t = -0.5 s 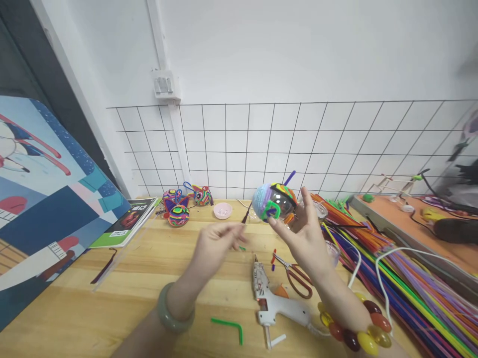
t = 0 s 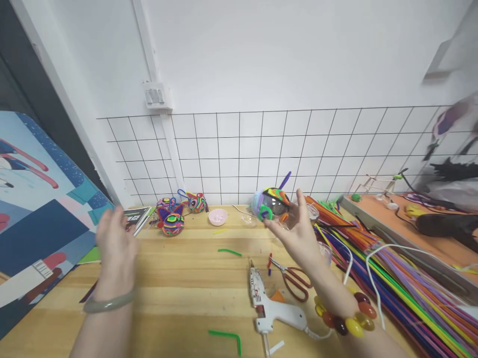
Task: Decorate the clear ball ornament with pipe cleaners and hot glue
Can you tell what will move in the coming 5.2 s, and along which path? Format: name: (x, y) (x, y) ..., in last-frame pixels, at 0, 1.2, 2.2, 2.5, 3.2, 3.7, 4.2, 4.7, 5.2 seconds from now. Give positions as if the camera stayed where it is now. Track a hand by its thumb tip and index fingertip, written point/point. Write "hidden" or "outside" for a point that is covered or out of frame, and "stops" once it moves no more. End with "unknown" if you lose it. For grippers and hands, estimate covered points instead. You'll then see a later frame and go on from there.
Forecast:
clear ball ornament decorated with colorful pipe cleaners: (272, 206) (252, 219) (242, 228) (242, 228) (266, 215) (258, 222) (255, 226) (242, 235) (254, 224)
left hand: (126, 202)/(125, 200) (189, 208)/(193, 211) (232, 228)/(230, 214) (230, 232)/(229, 212) (223, 223)/(219, 214) (227, 229)/(220, 215) (224, 232)/(224, 213) (239, 240)/(242, 240) (197, 211)/(197, 216)
right hand: (267, 216)/(300, 189) (252, 237)/(277, 197) (247, 246)/(265, 205) (244, 247)/(267, 204) (264, 228)/(292, 190) (256, 239)/(284, 198) (256, 243)/(281, 212) (247, 251)/(256, 218) (252, 239)/(272, 202)

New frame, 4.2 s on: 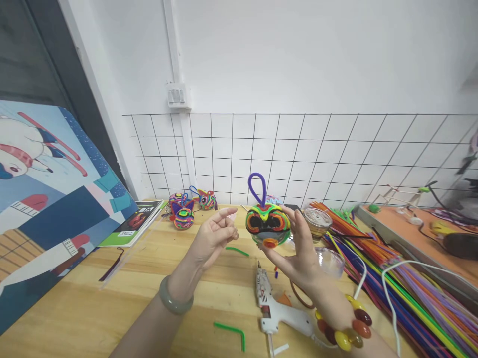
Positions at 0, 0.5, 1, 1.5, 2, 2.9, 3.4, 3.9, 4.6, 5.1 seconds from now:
clear ball ornament decorated with colorful pipe cleaners: (268, 226) (255, 233) (266, 224) (260, 229) (256, 232) (255, 233) (282, 214) (283, 213) (271, 222) (258, 233)
left hand: (237, 228)/(237, 210) (252, 237)/(255, 237) (213, 206)/(212, 211) (240, 226)/(241, 224) (226, 216)/(227, 220) (251, 238)/(254, 243) (156, 193)/(151, 195) (153, 192)/(161, 200) (234, 220)/(225, 209) (244, 222)/(248, 214)
right hand: (267, 242)/(296, 213) (257, 249)/(270, 217) (262, 238)/(286, 204) (257, 243)/(280, 205) (254, 247)/(276, 207) (255, 246)/(264, 216) (278, 224)/(310, 195) (280, 222)/(307, 195) (267, 240)/(300, 203) (259, 251)/(276, 222)

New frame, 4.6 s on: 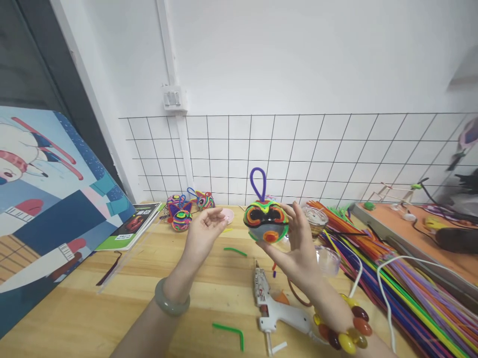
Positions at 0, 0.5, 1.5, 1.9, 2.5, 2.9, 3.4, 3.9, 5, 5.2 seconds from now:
clear ball ornament decorated with colorful pipe cleaners: (267, 222) (254, 233) (255, 232) (247, 237) (226, 219) (202, 207) (197, 222) (211, 236) (230, 234) (230, 235)
left hand: (231, 220)/(222, 210) (239, 222)/(244, 214) (240, 225)/(243, 212) (242, 230)/(247, 216) (219, 209)/(227, 204) (189, 195)/(203, 191) (198, 211)/(219, 213) (214, 219)/(236, 229) (233, 232)/(256, 229) (229, 227)/(254, 227)
right hand: (263, 240)/(294, 203) (256, 250)/(271, 221) (256, 250)/(275, 220) (247, 254)/(254, 227) (260, 241)/(278, 201) (280, 222)/(289, 197) (249, 253)/(254, 217) (251, 241)/(249, 237) (256, 245)/(250, 245) (257, 245)/(252, 245)

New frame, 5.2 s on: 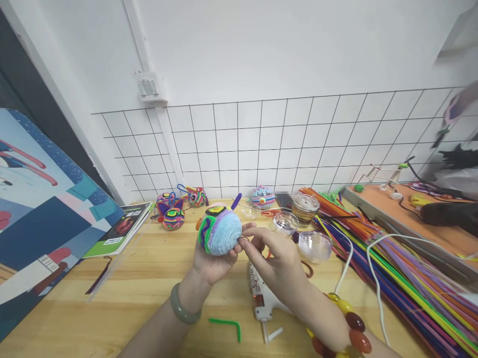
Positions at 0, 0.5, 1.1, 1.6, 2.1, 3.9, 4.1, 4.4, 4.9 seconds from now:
clear ball ornament decorated with colorful pipe cleaners: (220, 231) (224, 232) (228, 237) (228, 237) (227, 238) (228, 241) (230, 242) (228, 244) (210, 231)
left hand: (218, 224)/(245, 220) (215, 218)/(240, 222) (207, 223)/(225, 210) (206, 218)/(229, 217) (206, 216)/(227, 220) (207, 219)/(230, 223) (210, 221)/(230, 224) (209, 221)/(224, 226) (217, 225)/(229, 223)
right hand: (246, 241)/(241, 240) (250, 242)/(246, 246) (257, 247)/(254, 255) (257, 247)/(254, 255) (256, 246)/(254, 254) (251, 242)/(253, 238) (248, 244)/(251, 238) (242, 247)/(253, 236) (242, 241)/(248, 237)

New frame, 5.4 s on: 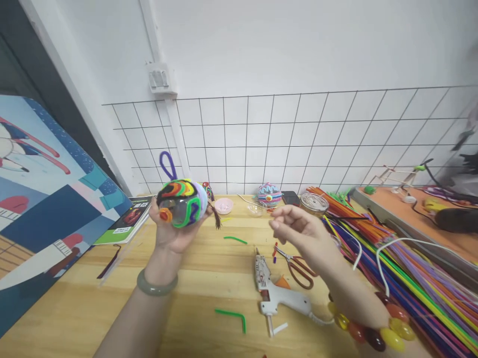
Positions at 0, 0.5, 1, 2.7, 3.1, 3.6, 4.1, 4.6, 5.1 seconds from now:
clear ball ornament decorated with colorful pipe cleaners: (182, 203) (127, 192) (143, 193) (161, 193) (166, 192) (195, 208) (222, 218) (232, 229) (238, 235)
left hand: (154, 192)/(188, 185) (86, 187)/(117, 177) (113, 185)/(135, 181) (159, 187)/(154, 185) (161, 199)/(159, 185) (202, 234)/(190, 191) (236, 248)/(215, 198) (241, 262)/(229, 207) (253, 272)/(232, 208)
right hand: (269, 221)/(272, 219) (262, 218)/(265, 221) (222, 205)/(223, 203) (223, 208)/(224, 203) (219, 200)/(221, 196) (208, 217)/(200, 222) (230, 230)/(231, 231) (244, 243)/(242, 244) (257, 259)/(246, 258)

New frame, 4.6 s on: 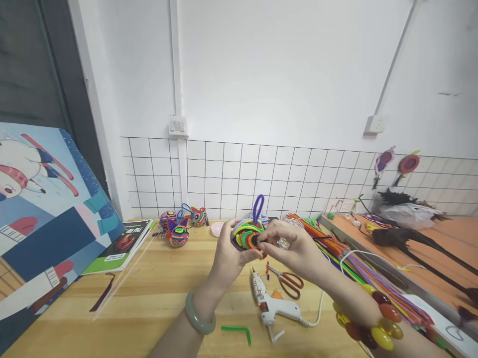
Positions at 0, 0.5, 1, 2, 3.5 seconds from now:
clear ball ornament decorated with colorful pipe cleaners: (249, 236) (253, 239) (255, 242) (260, 245) (178, 210)
left hand: (260, 253)/(243, 223) (267, 259)/(245, 223) (272, 265)/(248, 224) (278, 270)/(257, 229) (155, 205)/(170, 198)
right hand: (259, 243)/(258, 244) (269, 251)/(263, 249) (272, 253)/(269, 255) (273, 258)/(277, 258) (222, 232)/(223, 230)

